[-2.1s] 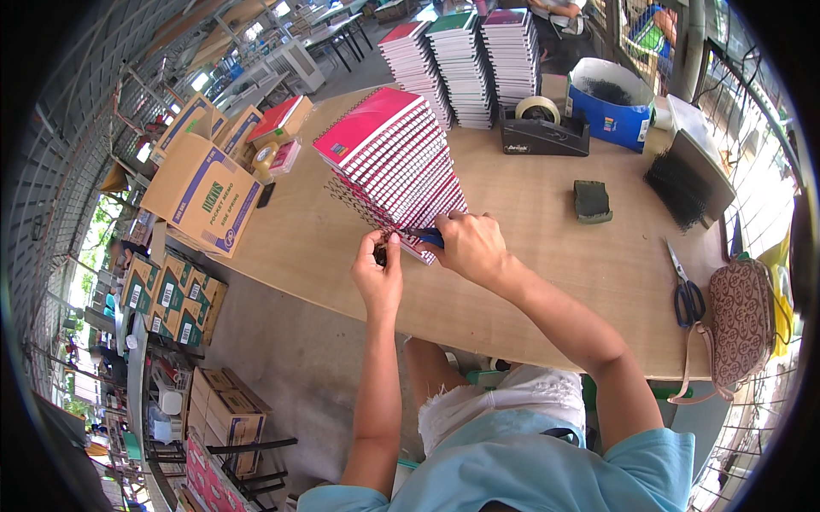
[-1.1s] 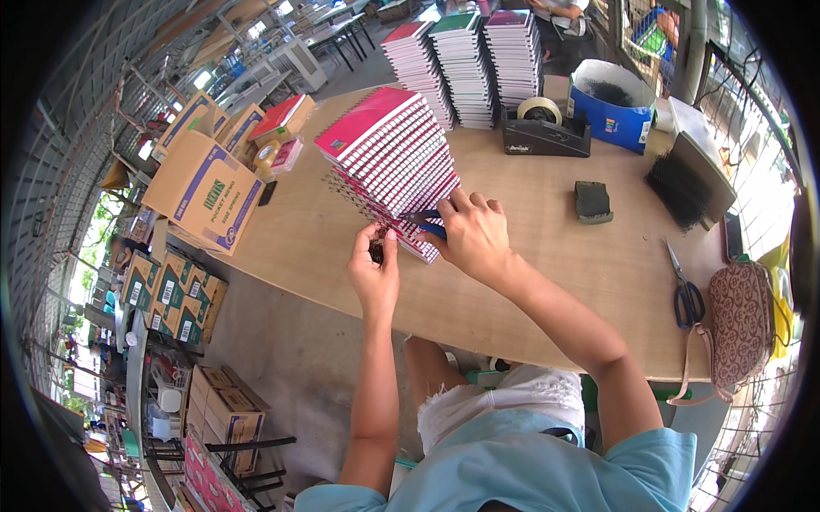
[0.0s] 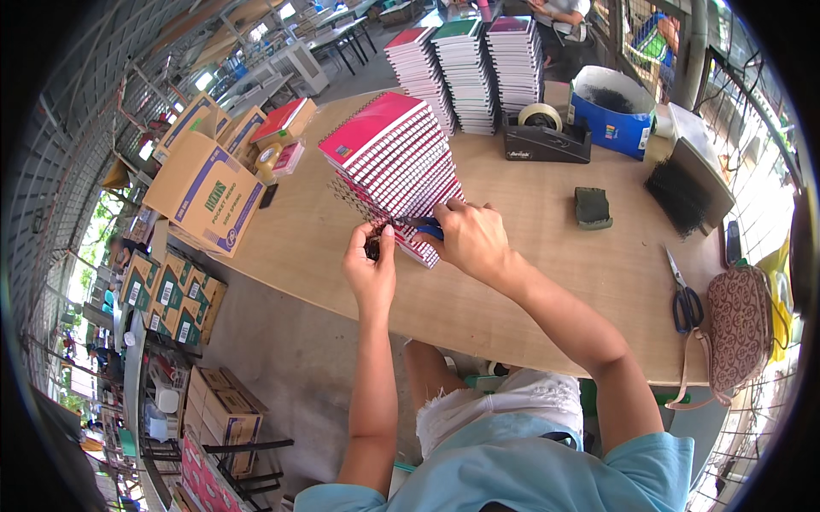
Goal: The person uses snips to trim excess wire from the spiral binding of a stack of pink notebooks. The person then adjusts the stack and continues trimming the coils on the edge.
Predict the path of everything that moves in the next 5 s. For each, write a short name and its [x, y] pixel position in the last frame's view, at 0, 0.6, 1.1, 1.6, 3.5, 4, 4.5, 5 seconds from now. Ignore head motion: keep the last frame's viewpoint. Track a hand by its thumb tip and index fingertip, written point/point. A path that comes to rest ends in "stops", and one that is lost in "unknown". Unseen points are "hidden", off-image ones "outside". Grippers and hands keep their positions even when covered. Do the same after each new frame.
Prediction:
blue-handled wire snips: [422, 225] [420, 220] [416, 213] [413, 209] [518, 233] [510, 217] [418, 196] [404, 197]
left hand: [388, 227]/[383, 222] [385, 222]/[378, 219] [379, 221]/[373, 217] [374, 220]/[365, 213] [580, 49]/[565, 77] [465, 233]/[464, 206] [361, 201]/[350, 193] [362, 200]/[353, 196]
right hand: [424, 243]/[447, 221] [420, 238]/[443, 215] [416, 232]/[440, 208] [410, 227]/[436, 203] [509, 212]/[497, 228] [491, 228]/[501, 220] [420, 214]/[438, 179] [410, 216]/[427, 183]

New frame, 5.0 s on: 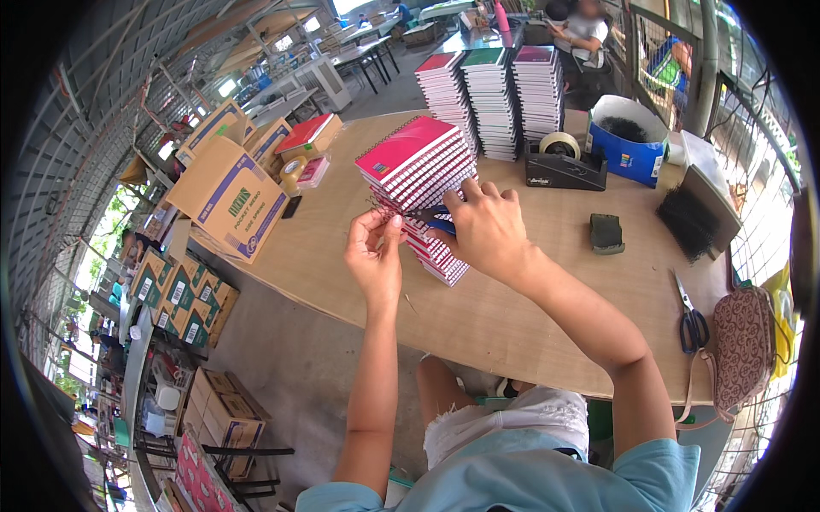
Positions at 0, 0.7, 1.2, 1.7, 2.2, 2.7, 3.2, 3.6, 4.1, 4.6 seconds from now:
blue-handled wire snips: [434, 216] [440, 207] [438, 207] [431, 206] [428, 200] [422, 201] [422, 186] [418, 192] [478, 194] [539, 267]
left hand: [394, 216]/[385, 212] [395, 215]/[385, 211] [392, 215]/[384, 209] [388, 211]/[381, 205] [386, 209]/[379, 198] [386, 208]/[378, 200] [378, 204]/[367, 187] [380, 204]/[372, 189] [388, 232]/[385, 217] [609, 112]/[602, 106]
right hand: [438, 234]/[456, 204] [442, 225]/[465, 198] [441, 222]/[462, 201] [444, 216]/[455, 199] [432, 212]/[453, 188] [440, 211]/[448, 191] [427, 204]/[450, 177] [425, 206]/[446, 180] [467, 212]/[487, 204] [548, 250]/[519, 265]

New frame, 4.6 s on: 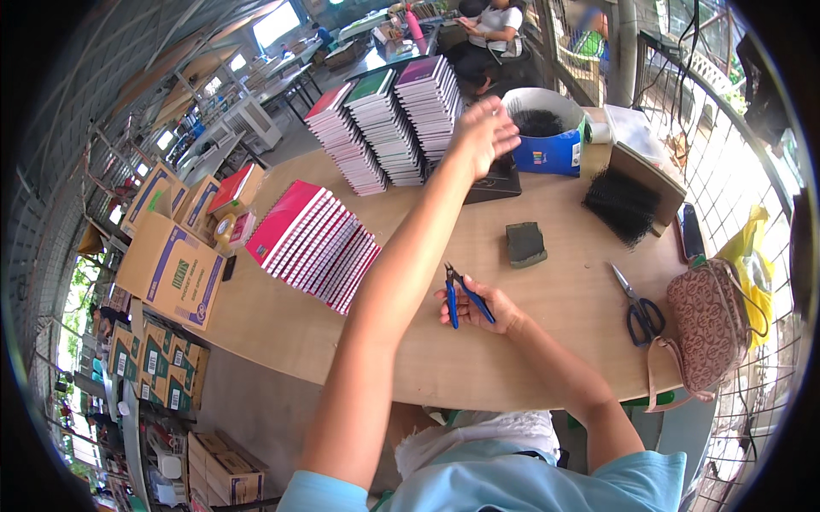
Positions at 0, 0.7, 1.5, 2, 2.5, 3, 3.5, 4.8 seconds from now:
blue-handled wire snips: [463, 293] [337, 285] [327, 282] [340, 297] [347, 297] [334, 289] [340, 292] [356, 304]
left hand: [508, 118]/[504, 112] [276, 186]/[287, 176] [303, 199]/[308, 187] stops
right hand: [469, 274]/[442, 294] [340, 308]/[344, 268] [322, 288]/[329, 289] [329, 285]/[337, 296] [334, 300]/[348, 284] [339, 298]/[353, 290] [342, 301]/[354, 291] [349, 300]/[357, 301]

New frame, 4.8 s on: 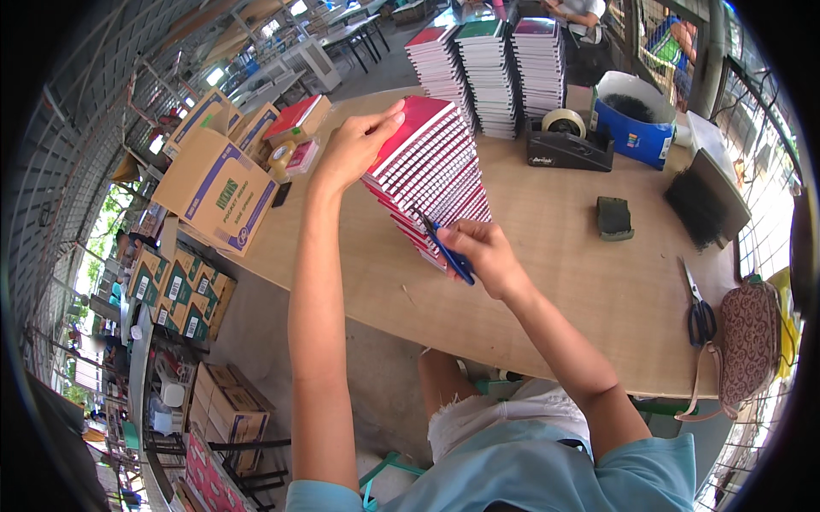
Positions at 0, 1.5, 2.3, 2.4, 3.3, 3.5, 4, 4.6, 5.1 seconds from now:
blue-handled wire snips: [443, 243] [445, 242] [455, 259] [452, 244] [461, 262] [459, 250] [460, 256] stops
right hand: [439, 237]/[442, 241] [446, 257]/[461, 233] [448, 256]/[453, 259] [448, 256]/[460, 246] [456, 254]/[461, 252] [453, 262]/[458, 259] [453, 269]/[461, 258] [456, 273]/[469, 253] [461, 273]/[470, 253]

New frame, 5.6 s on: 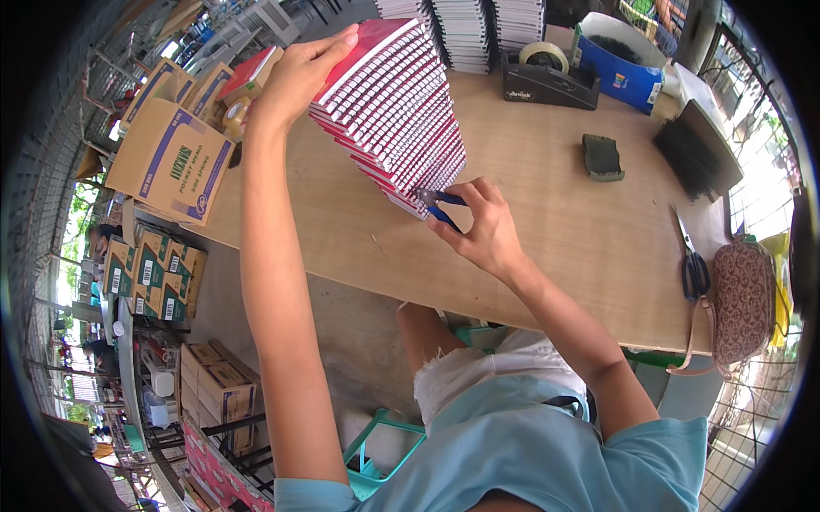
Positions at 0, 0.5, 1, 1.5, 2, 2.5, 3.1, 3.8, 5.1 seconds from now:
blue-handled wire snips: [439, 204] [442, 207] [441, 207] [440, 211] [447, 213] [440, 208] [457, 227] [450, 213] [456, 227]
right hand: [440, 212]/[452, 195] [439, 218]/[448, 198] [439, 214]/[445, 214] [443, 228]/[450, 200] [444, 224]/[455, 210] [444, 220]/[450, 224] [449, 225]/[456, 230] [449, 229]/[458, 229] [446, 221]/[456, 214]

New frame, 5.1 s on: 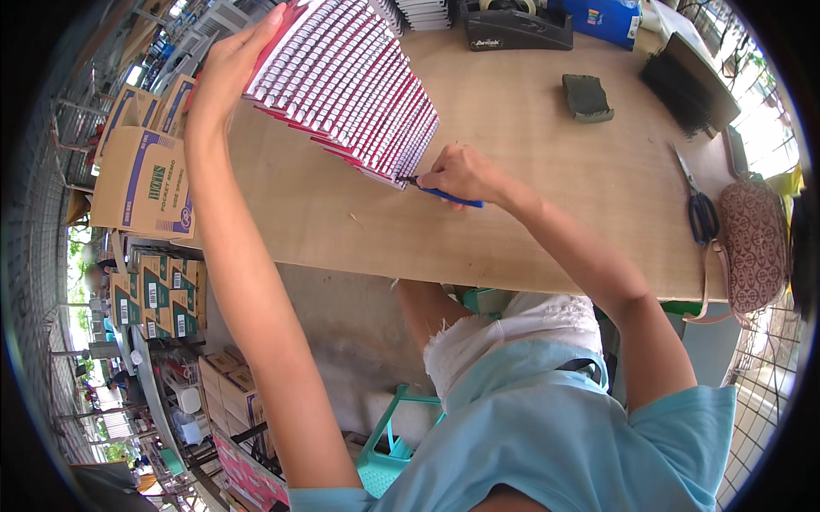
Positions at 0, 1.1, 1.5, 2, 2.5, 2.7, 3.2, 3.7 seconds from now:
blue-handled wire snips: [438, 191] [426, 191] [433, 186] [452, 177] [557, 173] [568, 175] stops
stack of pink spiral notebooks: [350, 90] [350, 90] [350, 90] [350, 90] [350, 90] [350, 90] [352, 90] [318, 68]
right hand: [426, 186]/[436, 177] [434, 201]/[436, 184] [439, 200]/[444, 182] [423, 180]/[440, 173] [556, 193]/[564, 161] [526, 188]/[541, 142] [400, 129]/[419, 131] [357, 72]/[378, 84]

